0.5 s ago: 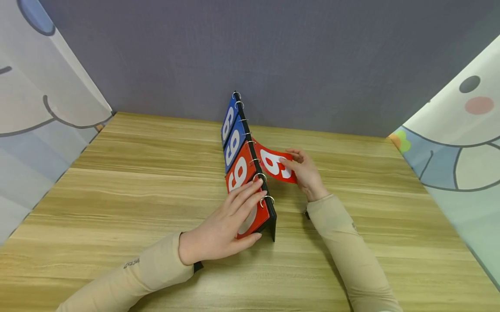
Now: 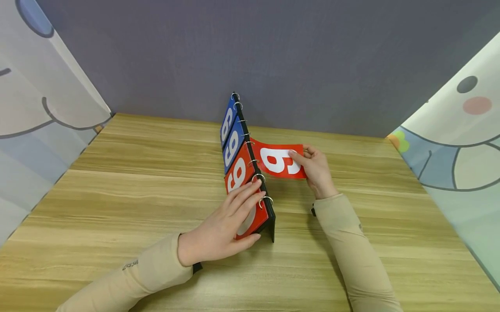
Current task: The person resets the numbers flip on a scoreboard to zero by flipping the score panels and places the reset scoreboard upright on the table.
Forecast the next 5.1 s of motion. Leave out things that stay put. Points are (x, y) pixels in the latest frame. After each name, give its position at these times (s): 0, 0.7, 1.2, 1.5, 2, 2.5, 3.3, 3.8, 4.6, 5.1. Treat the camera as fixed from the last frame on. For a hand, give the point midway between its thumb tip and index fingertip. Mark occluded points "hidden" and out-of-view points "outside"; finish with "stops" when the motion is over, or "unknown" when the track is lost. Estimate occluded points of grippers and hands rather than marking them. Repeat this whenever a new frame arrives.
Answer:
red 9/0 score card: (279, 161) (283, 156) (286, 138) (284, 132) (268, 122) (210, 142) (237, 174) stops
right hand: (292, 149) (302, 140) (310, 126) (296, 126) (265, 134) (241, 161) (247, 157) (271, 136) (258, 146) (259, 148)

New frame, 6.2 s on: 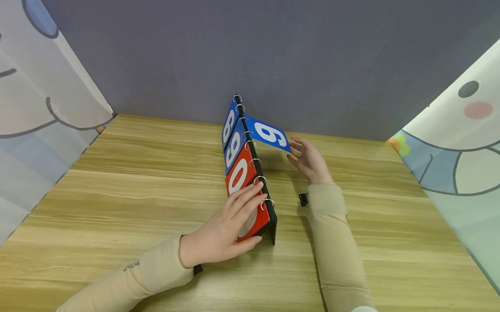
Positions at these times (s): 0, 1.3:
blue 9/0 score card: (269, 134) (257, 98)
right hand: (294, 137) (263, 85)

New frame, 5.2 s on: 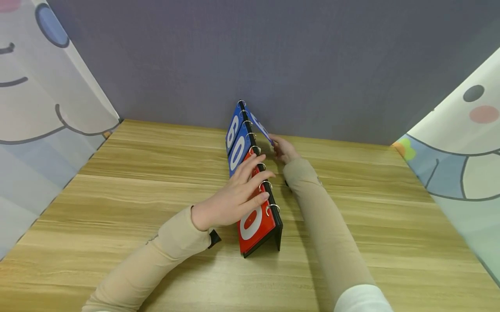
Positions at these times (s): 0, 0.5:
right hand: (268, 137) (283, 123)

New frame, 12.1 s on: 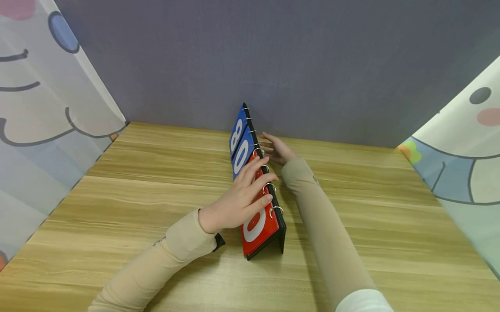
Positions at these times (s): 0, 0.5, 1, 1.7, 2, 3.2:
blue 8/9 score card: hidden (264, 130) (266, 129) (269, 124) (268, 121) (267, 97)
right hand: (262, 134) (273, 133) (279, 131) (286, 125) (285, 122) (275, 85)

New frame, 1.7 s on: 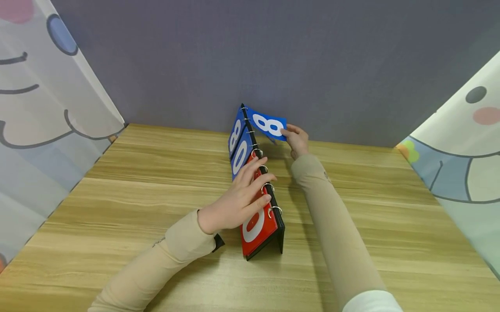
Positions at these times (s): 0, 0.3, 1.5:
blue 8/9 score card: (267, 125) (267, 122) (266, 97)
right hand: (284, 125) (283, 123) (273, 86)

